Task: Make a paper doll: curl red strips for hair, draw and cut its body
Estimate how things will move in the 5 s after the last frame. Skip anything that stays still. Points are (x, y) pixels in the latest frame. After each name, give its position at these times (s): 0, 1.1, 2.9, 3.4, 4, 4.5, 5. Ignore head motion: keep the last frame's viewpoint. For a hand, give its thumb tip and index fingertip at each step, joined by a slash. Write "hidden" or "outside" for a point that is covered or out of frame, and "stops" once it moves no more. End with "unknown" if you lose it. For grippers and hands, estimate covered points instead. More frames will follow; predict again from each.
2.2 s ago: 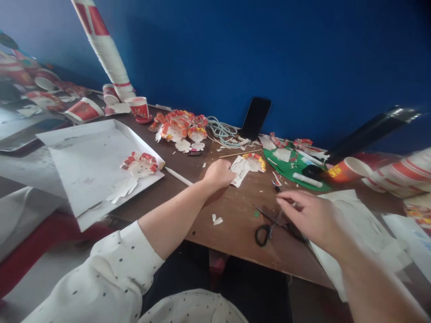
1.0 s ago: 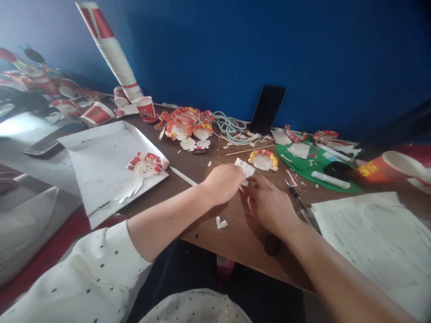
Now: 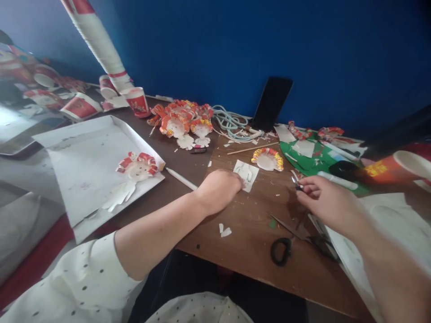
white paper square: (246, 175) (246, 175) (246, 175) (246, 175) (246, 175) (245, 174) (255, 178)
white doll body template: (246, 174) (246, 174) (246, 174) (246, 174) (246, 174) (245, 172) (257, 174)
black and clear pen: (298, 185) (259, 202) (288, 190) (292, 190) (291, 200) (275, 201) (275, 202)
right hand: (298, 192)/(299, 186) (258, 207)/(245, 191) (255, 186)/(256, 187) (257, 185)/(258, 186) (289, 196)/(281, 187) (286, 189)/(277, 182) (269, 176)/(269, 170)

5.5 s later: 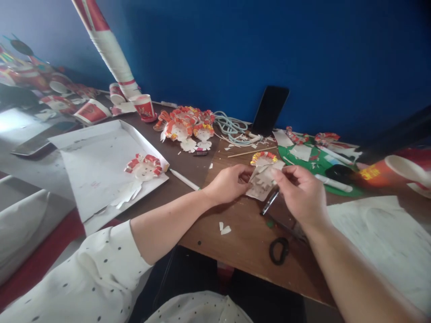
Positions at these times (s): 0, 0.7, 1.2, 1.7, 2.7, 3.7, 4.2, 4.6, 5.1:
white paper square: (261, 183) (247, 166) (244, 168) (241, 164) (254, 134) (260, 137) (260, 137) (264, 135) (264, 135)
white doll body template: (269, 173) (307, 176) stops
black-handled scissors: (286, 244) (286, 244) (286, 244) (327, 241) (276, 163) stops
left hand: (251, 185)/(253, 178) (240, 170)/(240, 172) (238, 171)/(236, 174) (237, 167)/(234, 171) (259, 135)/(256, 132) (266, 138)/(263, 135) (274, 149)/(271, 146) stops
right hand: (275, 168)/(279, 175) (304, 219)/(302, 216) (324, 246)/(311, 237) (340, 238)/(334, 223) (269, 163)/(267, 160) (268, 169)/(265, 169) (271, 165)/(267, 166) stops

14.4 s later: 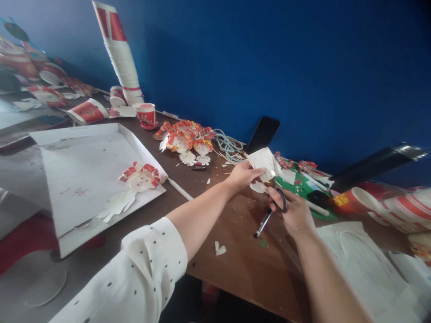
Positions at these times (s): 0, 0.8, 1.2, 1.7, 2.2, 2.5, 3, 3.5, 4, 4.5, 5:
white paper square: (264, 163) (266, 165) (271, 169) (272, 170) (271, 170) (271, 170) (273, 175) (274, 171) (261, 156) (267, 161) (266, 162)
black-handled scissors: (277, 189) (280, 189) (282, 188) (283, 188) (282, 188) (281, 188) (303, 183) (293, 187) (276, 187) stops
left hand: (266, 169)/(264, 172) (265, 166)/(262, 168) (272, 174)/(270, 174) (274, 176)/(271, 177) (273, 174)/(269, 177) (274, 174)/(269, 177) (274, 184)/(270, 181) (275, 180)/(272, 177) (266, 169)/(261, 166) (268, 173)/(264, 173) (268, 173)/(265, 173)
right hand: (268, 189)/(269, 198) (273, 187)/(273, 196) (276, 187)/(276, 197) (276, 187)/(277, 198) (274, 186)/(275, 196) (272, 187)/(276, 200) (290, 182)/(291, 177) (279, 185)/(282, 182) (270, 188)/(263, 184) stops

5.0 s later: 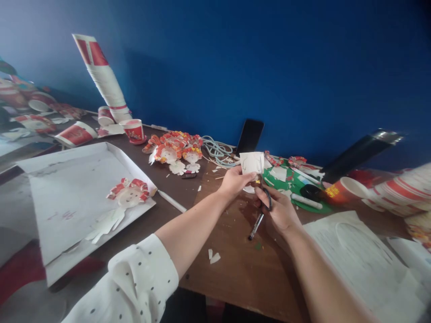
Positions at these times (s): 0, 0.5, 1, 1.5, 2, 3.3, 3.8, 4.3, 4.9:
left hand: (256, 174)/(253, 174) (255, 174)/(252, 175) (256, 174)/(254, 175) (256, 173)/(253, 174) (255, 171)/(251, 173) (253, 171)/(249, 175) (250, 165)/(246, 170) (252, 170)/(252, 171) (252, 170)/(251, 172)
right hand: (256, 189)/(251, 186) (256, 190)/(251, 188) (256, 190)/(251, 190) (256, 189)/(254, 194) (256, 189)/(257, 200) (254, 189)/(251, 193) (253, 190)/(250, 189) (256, 189)/(260, 202) (258, 190)/(263, 202)

